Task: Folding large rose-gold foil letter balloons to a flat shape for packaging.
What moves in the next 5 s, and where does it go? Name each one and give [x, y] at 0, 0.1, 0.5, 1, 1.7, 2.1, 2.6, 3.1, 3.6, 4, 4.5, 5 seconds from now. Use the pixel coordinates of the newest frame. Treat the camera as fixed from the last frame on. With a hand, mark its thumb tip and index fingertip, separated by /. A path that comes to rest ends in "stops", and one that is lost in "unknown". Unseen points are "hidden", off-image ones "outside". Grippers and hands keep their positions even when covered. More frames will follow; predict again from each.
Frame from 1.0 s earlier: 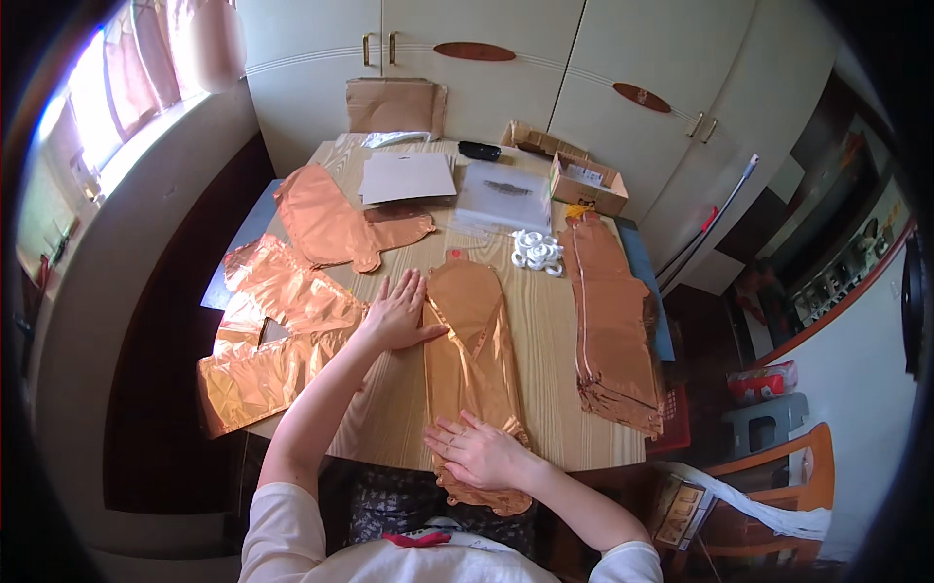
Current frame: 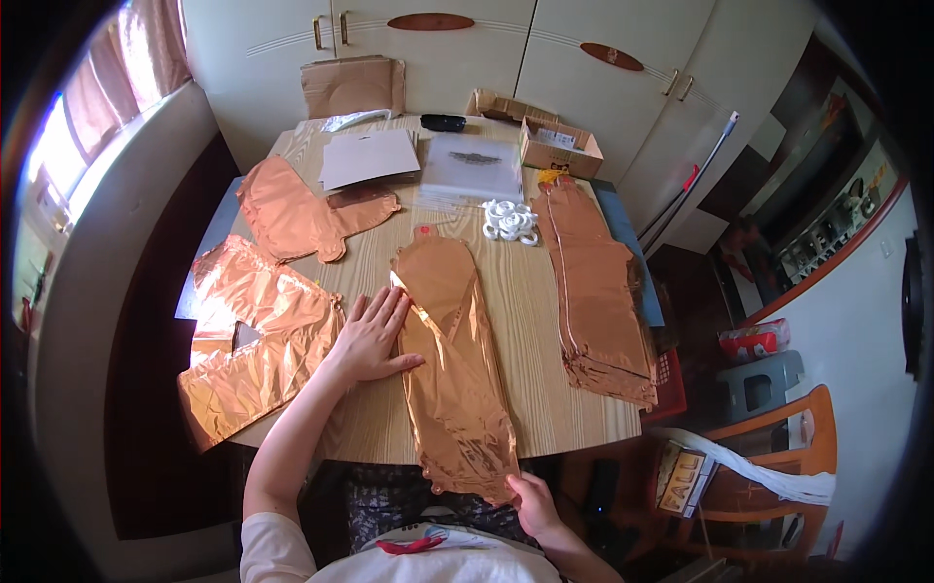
folded rose-gold foil letter balloon: [452, 369] [453, 369] [455, 369] [458, 370] [456, 370] [455, 370] [452, 370] [454, 372] [453, 365] [449, 365] [447, 346] [447, 346]
right hand: [511, 476]/[494, 478] [511, 476]/[496, 476] [518, 469]/[507, 481] [520, 467]/[517, 484] [536, 468]/[536, 473] [471, 382]/[478, 336] [457, 375]/[470, 328] [458, 375]/[466, 329] [456, 376]/[467, 330] [458, 377]/[457, 335] stops

